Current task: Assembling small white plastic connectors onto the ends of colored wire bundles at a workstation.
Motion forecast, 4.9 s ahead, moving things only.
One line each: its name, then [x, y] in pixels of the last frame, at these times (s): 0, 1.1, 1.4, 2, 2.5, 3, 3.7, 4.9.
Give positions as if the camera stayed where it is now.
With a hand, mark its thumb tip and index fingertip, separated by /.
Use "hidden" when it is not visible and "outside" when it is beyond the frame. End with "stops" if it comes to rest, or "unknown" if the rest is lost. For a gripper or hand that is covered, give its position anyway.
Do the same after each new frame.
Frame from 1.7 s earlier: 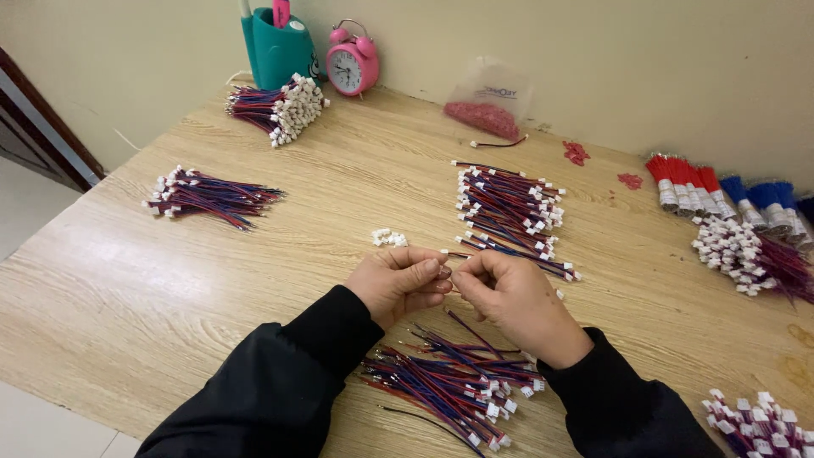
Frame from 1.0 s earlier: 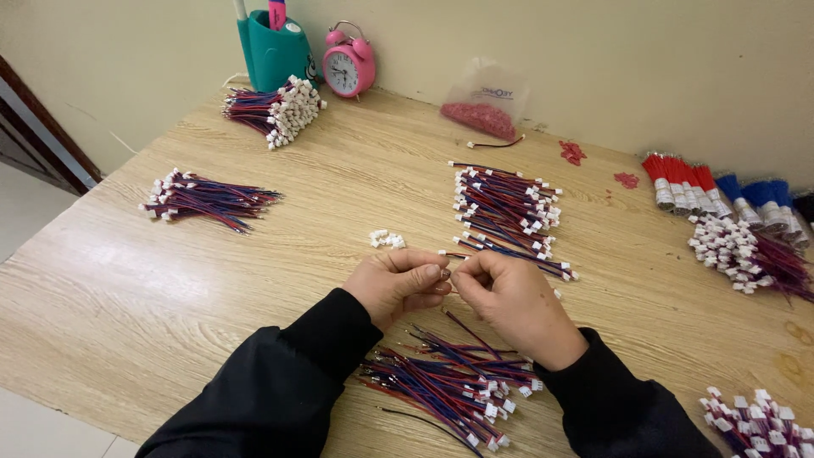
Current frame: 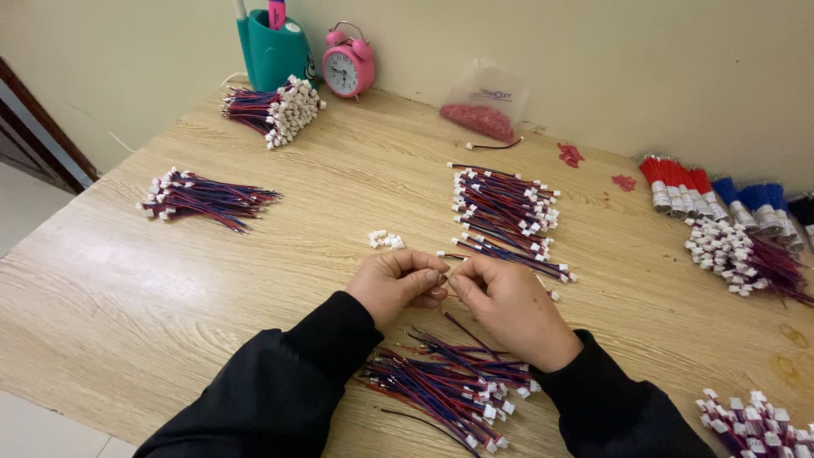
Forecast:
red and blue wire lead: [452, 277] [447, 266] [448, 267] [449, 267] [448, 269] [476, 261] [489, 269] [489, 269]
red and blue wire lead: [472, 335] [472, 335] [472, 335] [472, 335] [472, 335] [472, 335] [475, 313] [509, 305]
small white plastic connector: [444, 275] [432, 265] [434, 265] [435, 267] [438, 269] [459, 255] [442, 256] [442, 256]
left hand: [438, 275]/[443, 267] [429, 262]/[435, 256] [431, 263]/[437, 258] [432, 266]/[438, 260] [434, 267]/[440, 261] [447, 287]/[449, 259] [444, 292]/[440, 286] [471, 345]/[465, 315]
right hand: [454, 280]/[450, 279] [452, 276]/[456, 277] [452, 273]/[458, 278] [453, 273]/[458, 279] [450, 272]/[455, 279] [475, 264]/[475, 260] [492, 294]/[482, 298] [549, 312]/[555, 295]

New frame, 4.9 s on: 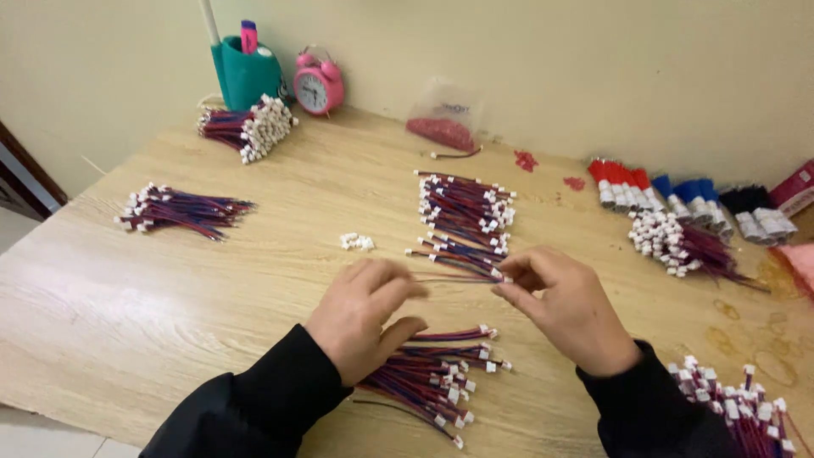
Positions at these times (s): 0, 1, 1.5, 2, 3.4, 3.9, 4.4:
red and blue wire lead: [455, 279] [433, 280] [410, 257] [410, 260] [412, 270] stops
left hand: [428, 319]/[421, 293] [407, 279]/[409, 284] [396, 259]/[400, 256] [402, 265]/[403, 264] [356, 254]/[364, 249] [368, 262]/[362, 251] [392, 268]/[394, 256]
right hand: [498, 290]/[502, 275] [448, 285]/[455, 265] [428, 260]/[424, 267] [423, 264]/[422, 274] [426, 273]/[425, 276] stops

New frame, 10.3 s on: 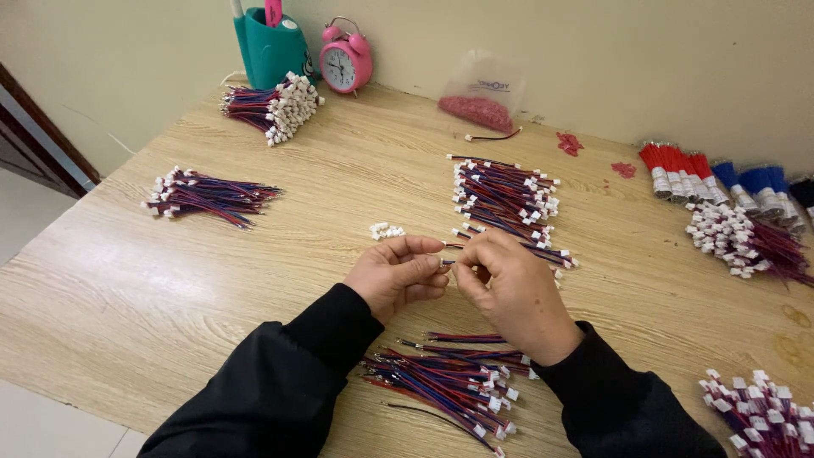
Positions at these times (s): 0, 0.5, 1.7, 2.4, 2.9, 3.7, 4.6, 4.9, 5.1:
red and blue wire lead: [452, 263] [489, 256] hidden hidden hidden hidden hidden hidden hidden
red and blue wire lead: [473, 337] [473, 337] [483, 249] [483, 260] [458, 270] [455, 252] [455, 256] [454, 258] [456, 263]
small white plastic connector: [440, 262] [451, 248] hidden hidden hidden hidden hidden hidden hidden
left hand: [437, 263]/[439, 249] [450, 252]/[449, 241] [434, 243]/[441, 224] [440, 261]/[447, 258] [446, 271]/[451, 268] [444, 253]/[442, 247] [444, 251]/[447, 246] [445, 249]/[447, 246] [388, 216]/[389, 204]
right hand: [455, 264]/[462, 272] [483, 261]/[475, 251] [512, 272]/[504, 264] [534, 264]/[523, 243] [458, 269]/[457, 271] [467, 255]/[461, 259] [459, 258]/[451, 253] [458, 255]/[452, 256] [461, 264]/[458, 263]

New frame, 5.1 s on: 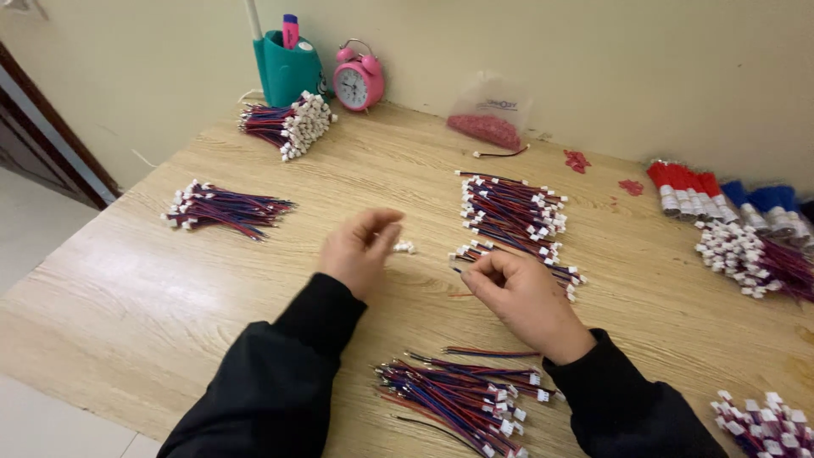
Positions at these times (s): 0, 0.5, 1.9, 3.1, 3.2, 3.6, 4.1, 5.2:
left hand: [397, 229]/[399, 217] [414, 257]/[414, 251] [396, 266]/[397, 250] [444, 260]/[449, 258] stops

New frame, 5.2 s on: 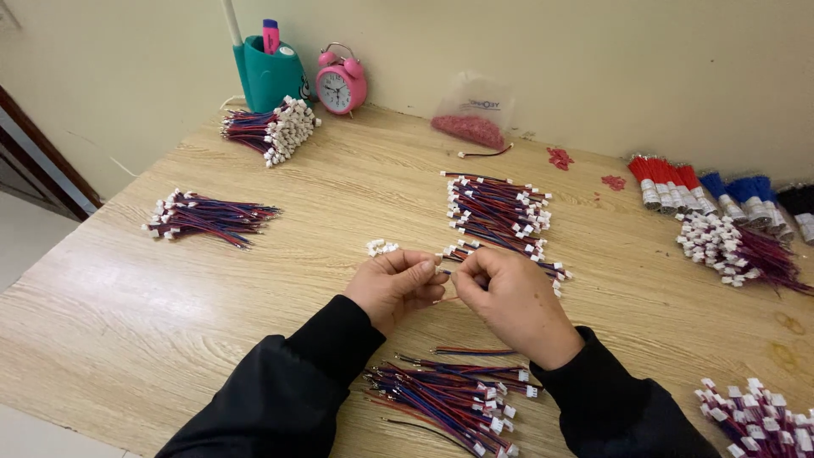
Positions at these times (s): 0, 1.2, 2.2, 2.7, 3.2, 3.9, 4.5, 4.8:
red and blue wire lead: [453, 276] [450, 266] [443, 259] [444, 263] [443, 266] stops
right hand: [456, 279]/[459, 282] [452, 273]/[448, 276] [445, 277]/[442, 275] [447, 266]/[449, 268] [453, 270]/[454, 272] stops

